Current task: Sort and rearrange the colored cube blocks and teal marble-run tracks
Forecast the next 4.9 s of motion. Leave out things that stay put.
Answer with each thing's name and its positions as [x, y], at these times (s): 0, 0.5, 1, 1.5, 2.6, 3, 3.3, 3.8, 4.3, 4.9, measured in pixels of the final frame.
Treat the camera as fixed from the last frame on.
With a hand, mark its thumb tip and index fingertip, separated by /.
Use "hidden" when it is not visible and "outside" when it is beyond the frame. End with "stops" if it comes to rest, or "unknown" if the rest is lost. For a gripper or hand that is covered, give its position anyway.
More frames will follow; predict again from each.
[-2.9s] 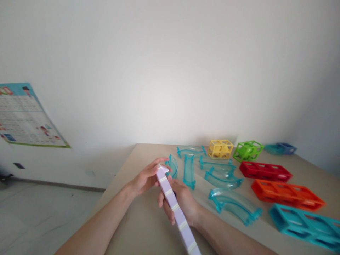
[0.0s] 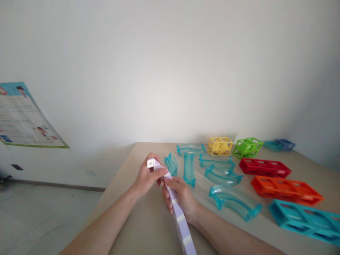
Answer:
lilac and white snake twist puzzle: [178, 214] [179, 211] [182, 213] [182, 208] [180, 203] [179, 200] [179, 201] [178, 202] [179, 199] [180, 198]
left hand: [167, 169]/[160, 161] [163, 171]/[165, 169] [161, 167]/[159, 179] [165, 171]/[166, 166] [168, 168]/[166, 161] [165, 165]/[164, 165] [164, 164]/[166, 175] [164, 163]/[167, 173] [164, 168]/[166, 166] [162, 166]/[167, 168]
right hand: [166, 177]/[163, 184] [168, 176]/[163, 190] [164, 183]/[162, 196] [168, 178]/[163, 187] [169, 171]/[167, 187] [170, 172]/[164, 185] [168, 176]/[164, 189] [167, 180]/[162, 191] [168, 177]/[164, 187] [169, 179]/[164, 190]

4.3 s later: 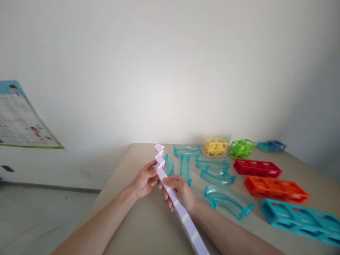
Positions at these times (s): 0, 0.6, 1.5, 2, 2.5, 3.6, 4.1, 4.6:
lilac and white snake twist puzzle: [174, 199] [175, 198] [171, 193] [171, 192] [171, 191] [171, 186] [167, 186] [167, 185]
left hand: [160, 169]/[162, 166] [158, 167]/[163, 169] [167, 169]/[161, 165] [162, 167]/[161, 160] [159, 174]/[163, 169] [163, 167]/[163, 167] stops

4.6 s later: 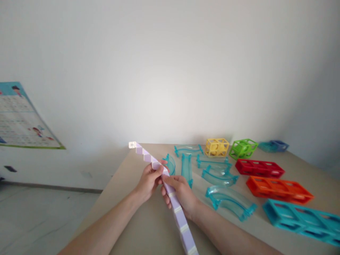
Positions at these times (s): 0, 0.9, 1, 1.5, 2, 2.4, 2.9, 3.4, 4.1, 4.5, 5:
lilac and white snake twist puzzle: [168, 186] [167, 188] [169, 187] [168, 180] [168, 179] [166, 180] [164, 182] [163, 178] [166, 172] [165, 172] [166, 169]
left hand: [165, 166]/[165, 164] [162, 166]/[163, 171] [161, 170]/[165, 167] [165, 169]/[162, 164] [165, 167]/[162, 163] [163, 165]/[163, 161] [164, 171]/[167, 164] [164, 168]/[162, 163] [165, 164]/[159, 164] [167, 166]/[156, 163] [163, 164]/[161, 165]

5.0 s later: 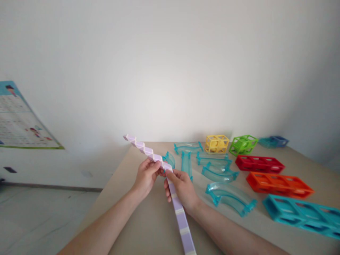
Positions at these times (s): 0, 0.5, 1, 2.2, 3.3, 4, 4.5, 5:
lilac and white snake twist puzzle: [165, 167] [163, 167] [161, 170] [161, 165] [157, 167] [159, 167] [155, 164] [154, 165]
left hand: [162, 162]/[161, 163] [164, 167]/[163, 159] [160, 164]/[159, 160] [165, 162]/[160, 165] [164, 165]/[157, 165] [165, 171]/[161, 165] [165, 165]/[156, 163] unknown
right hand: [166, 169]/[164, 178] [165, 170]/[163, 180] [162, 177]/[161, 190] [163, 175]/[161, 181] [161, 186]/[164, 194] [163, 187]/[162, 193] [163, 181]/[162, 189] [163, 180]/[165, 187]

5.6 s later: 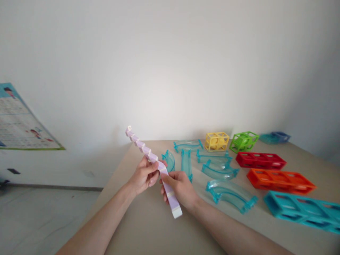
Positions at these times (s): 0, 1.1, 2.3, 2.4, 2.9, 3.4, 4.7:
lilac and white snake twist puzzle: [154, 159] [157, 161] [150, 158] [150, 158] [151, 158] [148, 157] [148, 148]
left hand: [161, 163]/[156, 162] [165, 170]/[161, 165] [158, 158]/[156, 160] [157, 156]/[157, 162] [159, 160]/[158, 164] [158, 159]/[155, 163] [161, 164]/[158, 158]
right hand: [161, 173]/[163, 183] [161, 187]/[164, 197] [163, 178]/[167, 189] [164, 176]/[168, 185] [164, 173]/[165, 179] [163, 177]/[168, 190] [164, 180]/[167, 191]

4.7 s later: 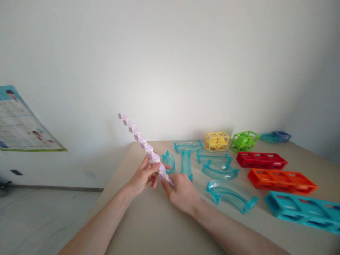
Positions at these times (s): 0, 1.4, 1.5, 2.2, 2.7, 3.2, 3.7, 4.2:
lilac and white snake twist puzzle: [148, 148] [147, 155] [146, 155] [138, 147] [136, 146] [135, 145] [143, 143] [144, 163]
left hand: [161, 164]/[158, 159] [162, 160]/[161, 165] [160, 160]/[159, 164] [165, 166]/[158, 166] [166, 167]/[159, 165] [164, 168]/[156, 161] [164, 170]/[156, 164] unknown
right hand: [165, 181]/[167, 192] [163, 177]/[164, 177] [163, 175]/[164, 181] [163, 176]/[164, 188] [164, 177]/[166, 192] [162, 178]/[165, 191] [163, 191]/[162, 187] [151, 205]/[164, 219]

